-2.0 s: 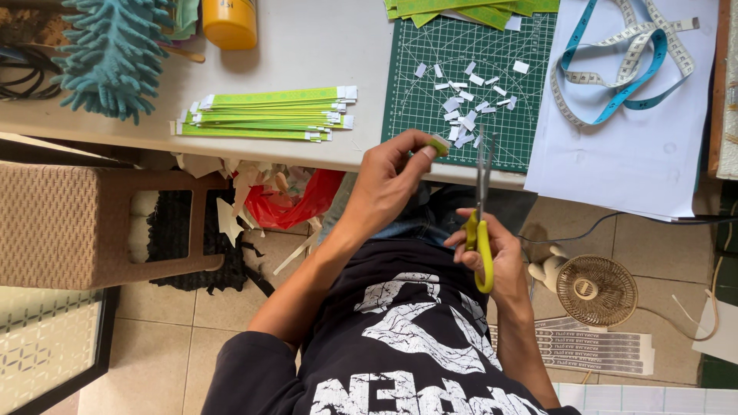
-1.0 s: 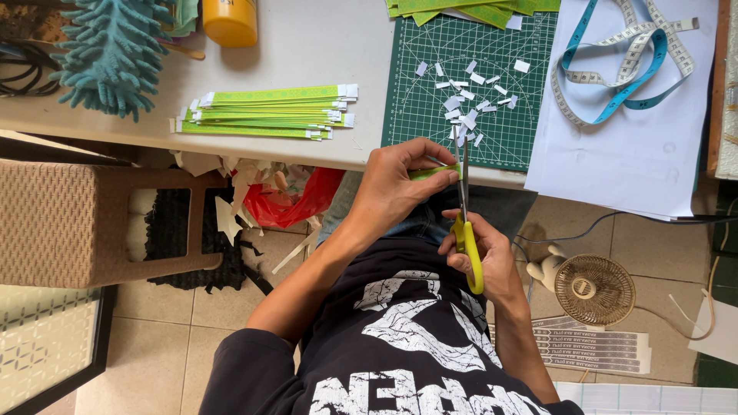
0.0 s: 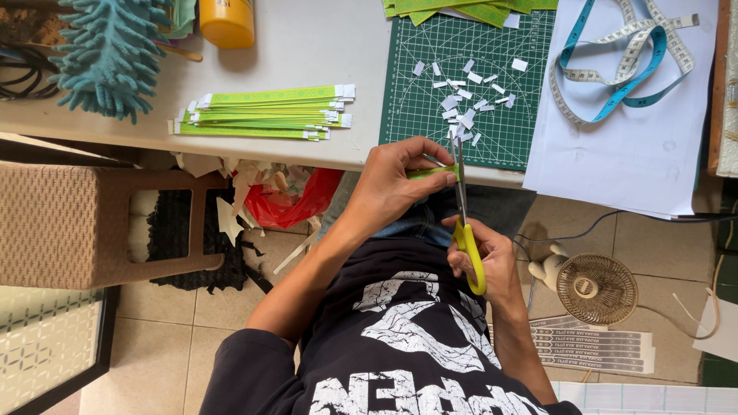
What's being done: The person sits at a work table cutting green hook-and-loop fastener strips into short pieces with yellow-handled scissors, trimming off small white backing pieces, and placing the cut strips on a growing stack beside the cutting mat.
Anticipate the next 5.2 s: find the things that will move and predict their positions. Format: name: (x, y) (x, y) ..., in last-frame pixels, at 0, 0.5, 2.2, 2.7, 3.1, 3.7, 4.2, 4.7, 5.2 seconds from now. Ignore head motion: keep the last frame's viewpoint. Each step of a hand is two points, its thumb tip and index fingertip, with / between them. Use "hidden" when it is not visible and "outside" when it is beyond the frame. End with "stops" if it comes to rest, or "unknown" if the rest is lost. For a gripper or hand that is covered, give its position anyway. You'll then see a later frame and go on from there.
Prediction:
yellow-handled scissors: (464, 222) (464, 222) (503, 223) (463, 228) (482, 222) (499, 67) (516, 59) stops
green strip with white ends: hidden hidden hidden hidden hidden (346, 55) (401, 42) (452, 31) (456, 33)
left hand: (452, 177)/(449, 164) (449, 175)/(449, 162) outside (325, 106)/(321, 93) (324, 106)/(322, 95) (358, 55)/(350, 46) (464, 36)/(470, 34) (467, 43)/(456, 37) (463, 41)/(458, 37)
right hand: (446, 258)/(446, 223) (445, 255)/(446, 224) (486, 247)/(484, 223) (448, 260)/(446, 231) (465, 257)/(470, 215) (497, 94)/(516, 57) (505, 86)/(526, 45) (496, 86)/(524, 43) (492, 87)/(523, 43)

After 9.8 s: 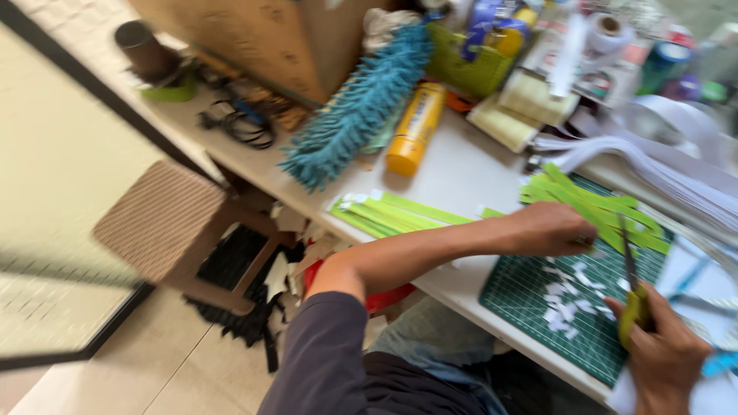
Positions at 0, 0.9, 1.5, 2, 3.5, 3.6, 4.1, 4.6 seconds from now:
yellow-handled scissors: (633, 290) (690, 335) (653, 377) (605, 348) stops
green strip with white ends: hidden hidden (610, 251) (609, 262) (608, 279) stops
left hand: (598, 255)/(596, 246) (603, 257)/(605, 247) (616, 254)/(621, 252) (627, 271)/(632, 262) (629, 293)/(635, 283) stops
right hand: (608, 303)/(641, 285) (672, 290)/(718, 277) (630, 397)/(622, 356) (585, 365)/(575, 336) (576, 355)/(578, 334) (574, 357)/(578, 335) (570, 355)/(575, 339) (568, 358)/(569, 347)

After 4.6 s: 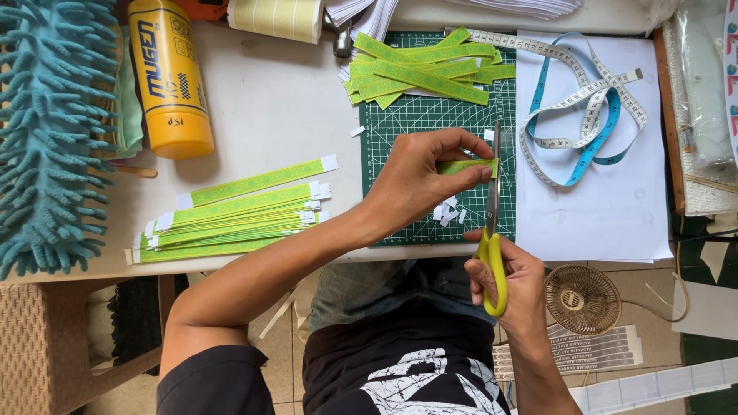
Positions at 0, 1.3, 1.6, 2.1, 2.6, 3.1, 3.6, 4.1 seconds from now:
green strip with white ends: (462, 167) (462, 183) (467, 159) (455, 174) stops
left hand: (489, 174)/(491, 154) (478, 146)/(483, 153) (477, 155)/(475, 163) (481, 178)/(478, 178) (483, 179)/(479, 179) (487, 180)/(485, 181) (487, 178)/(484, 186) (485, 176)/(480, 190)
right hand: (466, 260)/(464, 239) (468, 269)/(478, 234) (481, 284)/(464, 236) (469, 279)/(462, 231) (468, 272)/(463, 229) stops

